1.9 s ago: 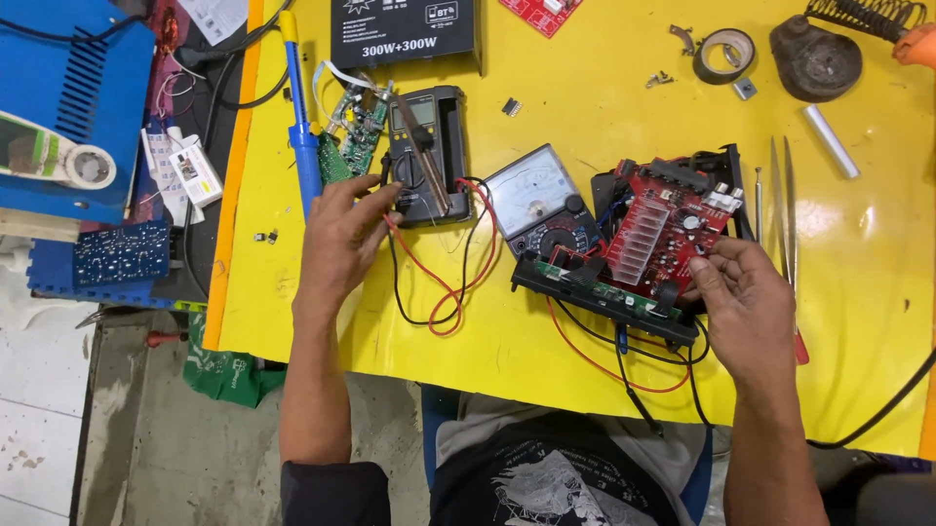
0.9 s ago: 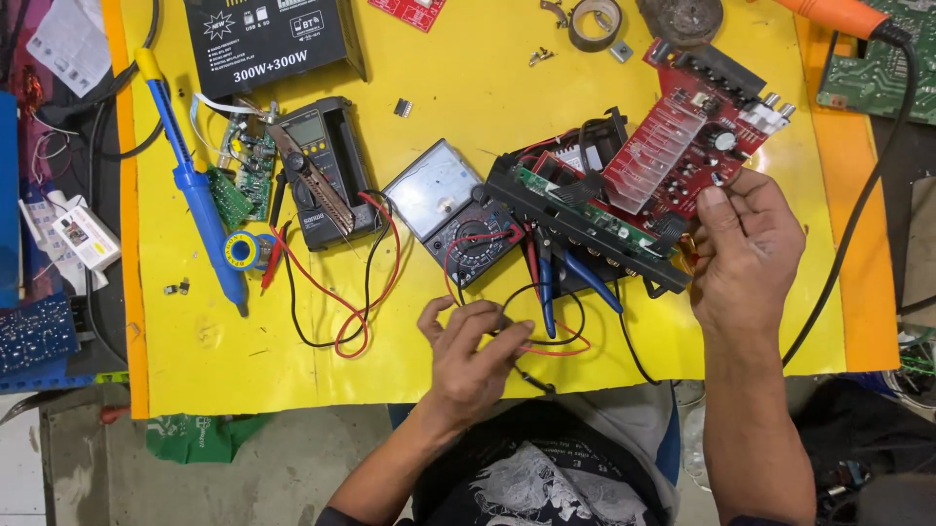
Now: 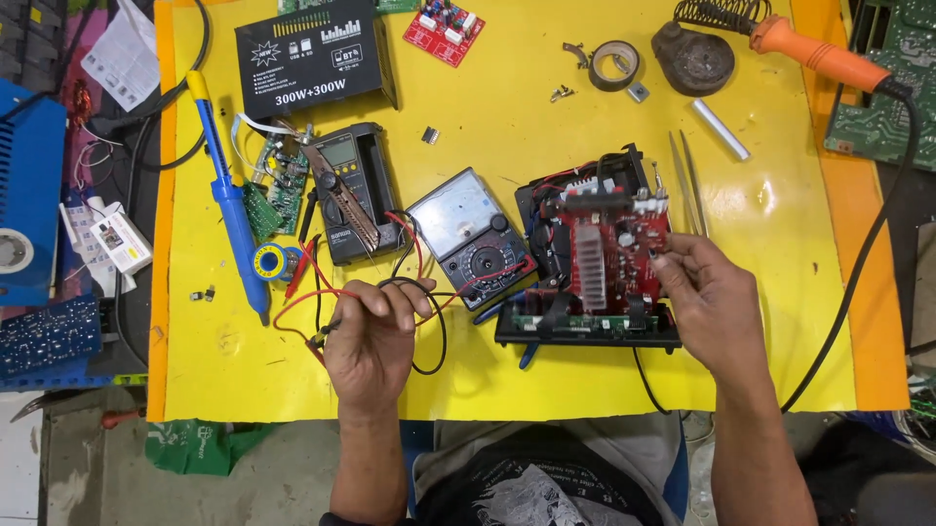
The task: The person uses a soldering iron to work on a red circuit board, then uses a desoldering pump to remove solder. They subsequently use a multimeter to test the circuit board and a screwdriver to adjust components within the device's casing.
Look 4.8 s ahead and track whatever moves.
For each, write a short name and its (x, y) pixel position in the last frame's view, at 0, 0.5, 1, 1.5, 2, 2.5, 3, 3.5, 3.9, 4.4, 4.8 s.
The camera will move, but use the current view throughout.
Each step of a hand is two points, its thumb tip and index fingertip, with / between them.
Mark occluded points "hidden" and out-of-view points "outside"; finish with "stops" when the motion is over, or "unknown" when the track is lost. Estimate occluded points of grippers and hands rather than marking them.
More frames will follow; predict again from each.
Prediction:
red circuit board with black front panel: (610, 263) (595, 251) stops
red multimeter probe with lead: (313, 349) (463, 432) (440, 395) (517, 360) (488, 405) (498, 392) (561, 404) (445, 277) (524, 203) (545, 217) (542, 219)
black multimeter probe with lead: (328, 332) (398, 407) (474, 453) (607, 437) (757, 418) (574, 474) (668, 485) (730, 312) (708, 196) (677, 208) (666, 212)
left hand: (351, 300)/(384, 314) (505, 354)/(505, 370) (552, 417)/(535, 414) (555, 489)/(532, 478) (582, 464)/(602, 418) (573, 406)/(559, 416) (526, 416)/(515, 375) (499, 262)/(504, 228) (556, 199)/(554, 196) (576, 210)/(565, 197) (573, 209)/(566, 200)
right hand: (657, 266)/(654, 246) (627, 300)/(639, 266) (568, 492)/(534, 416) (522, 524)/(470, 491) (770, 425)/(750, 401) (540, 458)/(540, 413) (630, 437)/(631, 418) (725, 314)/(730, 238) (706, 196)/(728, 132) (637, 185)/(623, 179) (628, 194)/(623, 184)

